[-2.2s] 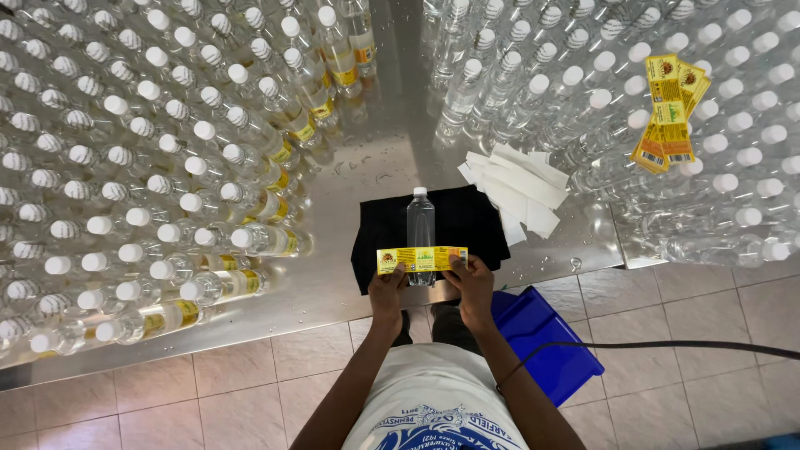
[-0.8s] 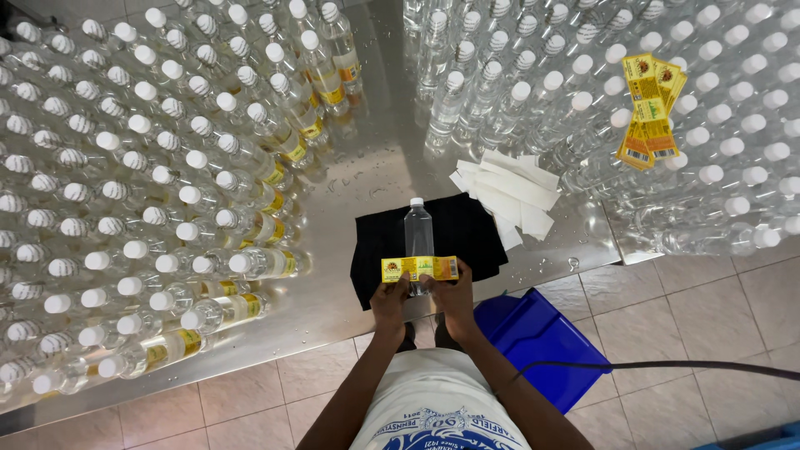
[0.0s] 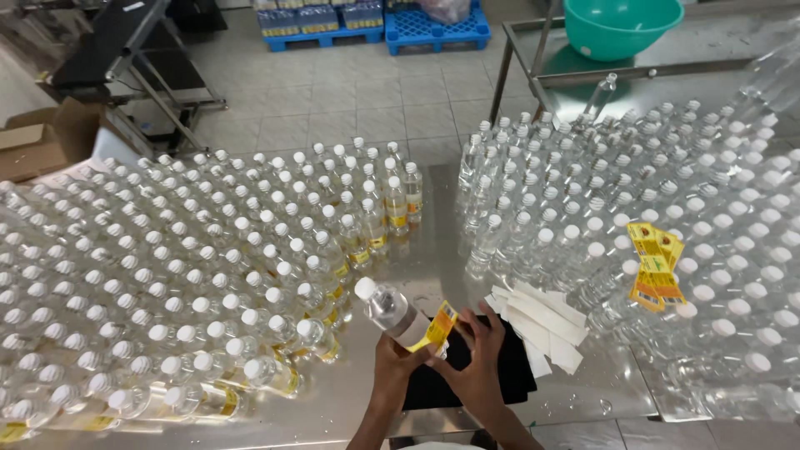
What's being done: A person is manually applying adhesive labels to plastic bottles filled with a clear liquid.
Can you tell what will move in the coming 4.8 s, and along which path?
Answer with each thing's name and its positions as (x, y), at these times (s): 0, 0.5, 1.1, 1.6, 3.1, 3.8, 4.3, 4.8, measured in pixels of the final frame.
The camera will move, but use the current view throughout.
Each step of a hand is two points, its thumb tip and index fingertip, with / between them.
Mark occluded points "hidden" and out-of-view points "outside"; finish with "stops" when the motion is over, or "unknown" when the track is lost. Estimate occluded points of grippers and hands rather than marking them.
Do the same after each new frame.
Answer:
clear plastic bottle with white cap: (398, 315) (377, 343) (363, 285) hidden hidden (353, 270) stops
yellow adhesive label: (431, 331) (388, 356) (366, 299) hidden hidden (359, 282) stops
clear plastic bottle with white cap: hidden hidden hidden hidden (787, 392) (521, 344) (463, 341) (432, 344)
yellow adhesive label: hidden hidden hidden hidden (550, 369) (462, 366) (412, 375) (425, 367)
left hand: (435, 347)/(418, 313) (405, 356)/(382, 329) (384, 378)/(367, 356) (433, 379)/(432, 373) (555, 357)/(541, 344) (453, 347)/(448, 342) (401, 326)/(435, 325) (433, 350)/(445, 350)
right hand: (429, 361)/(463, 313) (378, 377)/(376, 333) (356, 304)/(370, 280) (494, 332)/(491, 326) (712, 405)/(760, 423) (496, 378)/(509, 372) (445, 358)/(473, 336) (447, 322)/(445, 316)

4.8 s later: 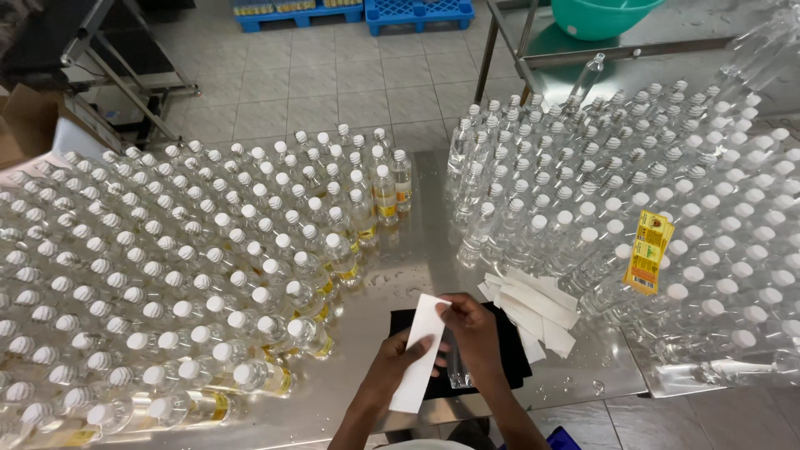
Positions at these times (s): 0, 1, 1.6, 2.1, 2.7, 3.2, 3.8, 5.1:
yellow adhesive label: (420, 354) (417, 338) (431, 365) (430, 340) (432, 364) (426, 352) (434, 375) (429, 358)
left hand: (429, 337)/(440, 336) (405, 334)/(402, 323) (410, 338)/(407, 315) (408, 332)/(415, 330) (410, 337)/(417, 335) (415, 347)/(416, 334) (414, 347)/(414, 330) (422, 346)/(424, 340)
right hand: (442, 308)/(439, 301) (405, 348)/(409, 318) (430, 331)/(429, 316) (419, 346)/(420, 324) (433, 341)/(431, 327) (418, 361)/(422, 335) (434, 346)/(441, 318) (428, 357)/(421, 331)

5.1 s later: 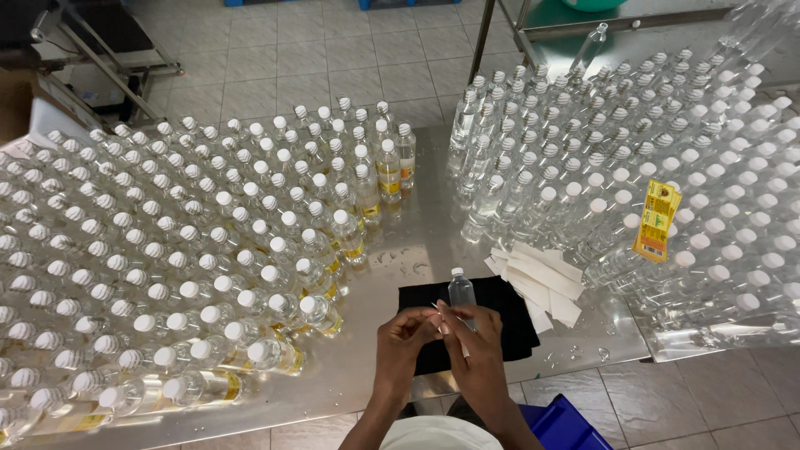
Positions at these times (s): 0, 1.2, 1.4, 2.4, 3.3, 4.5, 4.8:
yellow adhesive label: (448, 330) (428, 298) (437, 307) (431, 328) (455, 329) (650, 327) (555, 294)
white label backing strip: hidden hidden hidden hidden hidden (550, 290) (602, 306)
left hand: (439, 319)/(441, 313) (441, 316)/(445, 312) (438, 317)/(440, 315) (434, 309)/(440, 302) (440, 314)/(454, 312) (520, 271)/(506, 268) (521, 287)/(548, 309)
right hand: (446, 329)/(438, 304) (453, 318)/(447, 312) (452, 316)/(449, 315) (450, 322)/(440, 320) (456, 324)/(448, 319) (666, 322)/(653, 321) (569, 336)/(557, 333)

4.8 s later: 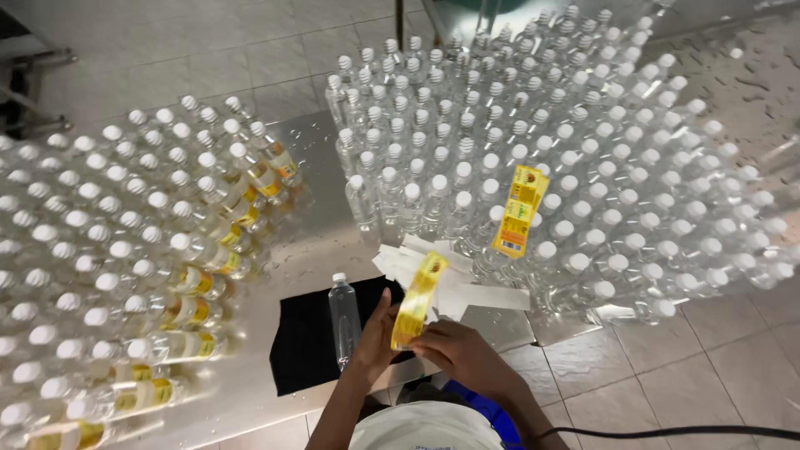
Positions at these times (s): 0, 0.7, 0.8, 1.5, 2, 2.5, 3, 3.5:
clear plastic bottle with white cap: (345, 323) (345, 323) (345, 323) (345, 323) (345, 323) (345, 319) (293, 323) (224, 395)
yellow adhesive label: (419, 300) (346, 331) (348, 335) (356, 340) (359, 342) (358, 342) (335, 343) (275, 385)
left hand: (389, 293)/(421, 312) (327, 334)/(329, 327) (328, 339)/(328, 333) (340, 343)/(337, 345) (341, 344)/(337, 350) (349, 342)/(343, 348) (316, 354)/(311, 329) (286, 389)/(269, 355)
right hand: (420, 349)/(413, 345) (385, 373)/(378, 350) (371, 375)/(364, 354) (372, 334)/(388, 329) (377, 336)/(397, 329) (358, 348)/(394, 329) (324, 365)/(357, 314) (284, 402)/(278, 361)

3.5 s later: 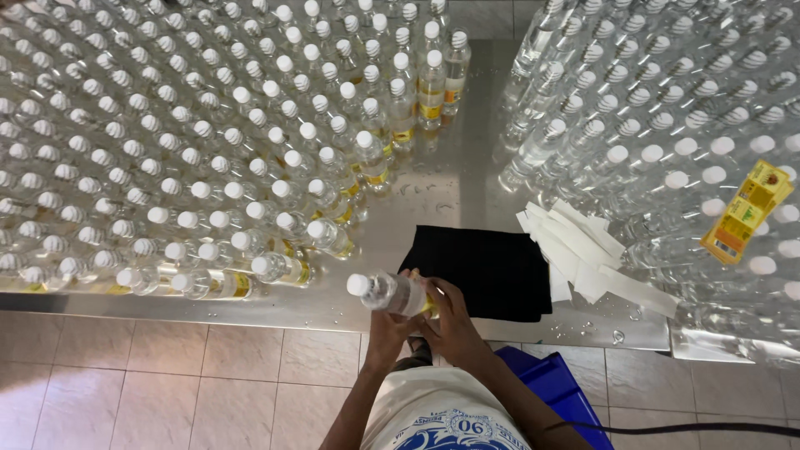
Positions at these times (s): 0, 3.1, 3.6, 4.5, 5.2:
clear plastic bottle with white cap: (394, 295) hidden hidden hidden (320, 269)
yellow adhesive label: (418, 301) hidden hidden hidden (334, 274)
clear plastic bottle with white cap: hidden hidden hidden (746, 336) (495, 279)
yellow adhesive label: hidden outside (793, 245) (471, 282) (441, 299)
left hand: (435, 309)/(417, 272) (491, 271)/(478, 257) (569, 278)/(568, 268) (468, 279)/(463, 272) (447, 289)/(465, 279)
right hand: (416, 318)/(424, 280) outside outside (670, 324)/(695, 341) (478, 276)/(495, 259)

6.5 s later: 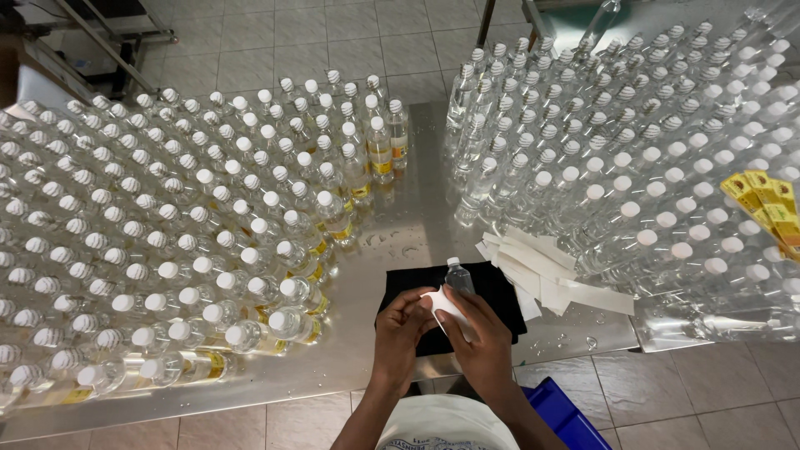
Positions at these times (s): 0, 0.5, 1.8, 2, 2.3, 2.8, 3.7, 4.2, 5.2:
yellow adhesive label: (450, 314) (464, 308) (461, 314) (479, 288) (461, 295) (448, 312) (459, 313) (446, 295) (502, 322)
left hand: (427, 301)/(434, 292) (436, 298)/(440, 294) (454, 312)/(450, 292) (443, 323)/(436, 302) (435, 302)/(429, 292) (432, 308)/(429, 296) (450, 307)/(446, 298) (411, 285)/(396, 270) (514, 310)/(511, 281)
right hand: (439, 314)/(444, 290) (459, 307)/(466, 281) (504, 283)/(496, 280) (543, 274)/(539, 267) (470, 310)/(473, 294) (441, 319)/(441, 295) (459, 306)/(454, 296) (490, 319)/(481, 324) (503, 310)/(499, 304)

